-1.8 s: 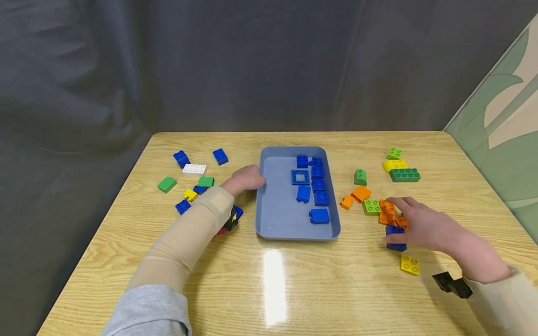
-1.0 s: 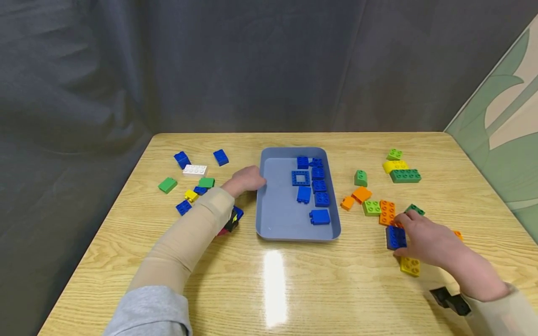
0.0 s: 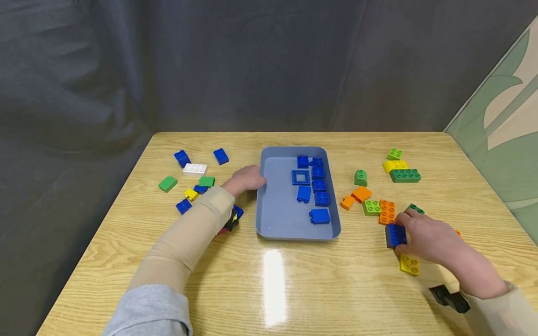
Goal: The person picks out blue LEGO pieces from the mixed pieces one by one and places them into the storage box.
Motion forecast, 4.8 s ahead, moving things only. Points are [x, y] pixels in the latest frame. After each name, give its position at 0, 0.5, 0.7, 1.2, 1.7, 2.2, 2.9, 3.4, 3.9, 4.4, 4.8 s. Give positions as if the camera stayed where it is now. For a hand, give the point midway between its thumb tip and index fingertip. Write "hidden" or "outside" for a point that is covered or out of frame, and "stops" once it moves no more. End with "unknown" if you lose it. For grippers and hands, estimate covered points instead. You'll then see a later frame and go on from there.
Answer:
wide blue LEGO brick: [396, 235] [390, 223] [382, 213] [354, 197] [327, 197] [305, 210] [303, 215] stops
right hand: [403, 240] [397, 227] [387, 217] [361, 200] [334, 199] [311, 211] [308, 216] [310, 212] [337, 180] stops

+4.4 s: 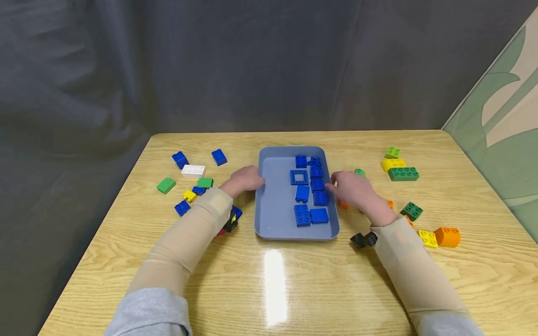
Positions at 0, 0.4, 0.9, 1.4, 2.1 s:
left hand: [265, 183] [265, 183] [270, 181] [255, 167] unknown

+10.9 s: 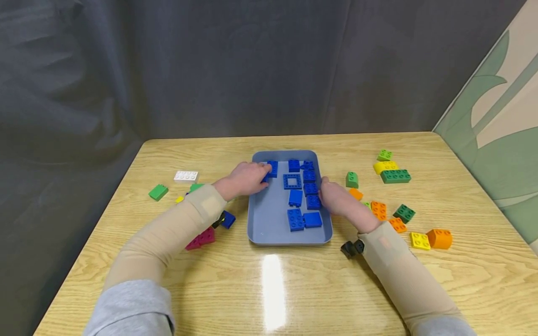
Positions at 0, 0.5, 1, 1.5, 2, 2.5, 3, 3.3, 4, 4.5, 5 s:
small thin blue LEGO piece: hidden hidden hidden [193, 198] [193, 198] [192, 195] [188, 194] [185, 190] [215, 181] [247, 184] [260, 195]
left hand: [275, 179] [275, 177] [261, 176] [216, 179] [197, 193] [197, 200] [196, 198] [193, 192] [223, 183] [258, 188] [267, 194]

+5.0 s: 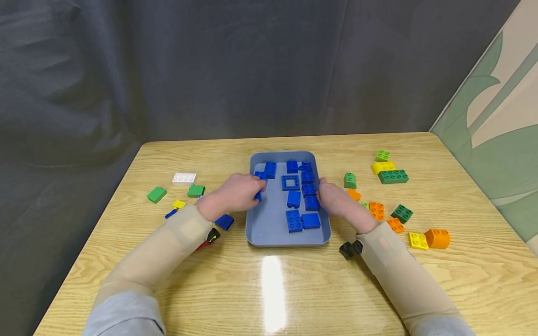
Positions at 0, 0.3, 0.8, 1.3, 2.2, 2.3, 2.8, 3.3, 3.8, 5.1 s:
blue square LEGO brick: [172, 216] [172, 216] [172, 216] [172, 216] [172, 216] [172, 216] [172, 216] [175, 216] [174, 216] [205, 189]
left hand: [265, 195] [266, 198] [267, 200] [268, 198] [213, 195] [204, 196] [183, 208] [181, 216] [179, 219] [213, 191]

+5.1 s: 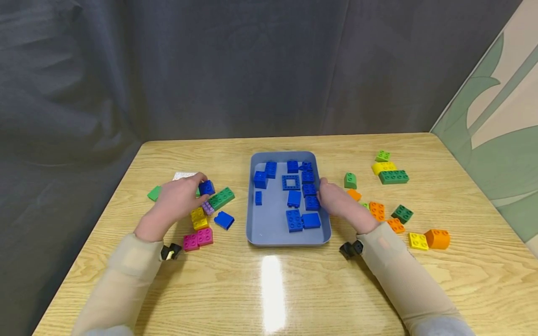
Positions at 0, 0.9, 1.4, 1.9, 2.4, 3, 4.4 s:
blue square LEGO brick: [206, 189] [257, 186] [268, 189] [271, 196] [272, 200] stops
left hand: [213, 190] [264, 185] [275, 190] [279, 197] [279, 201] [279, 200] [237, 221]

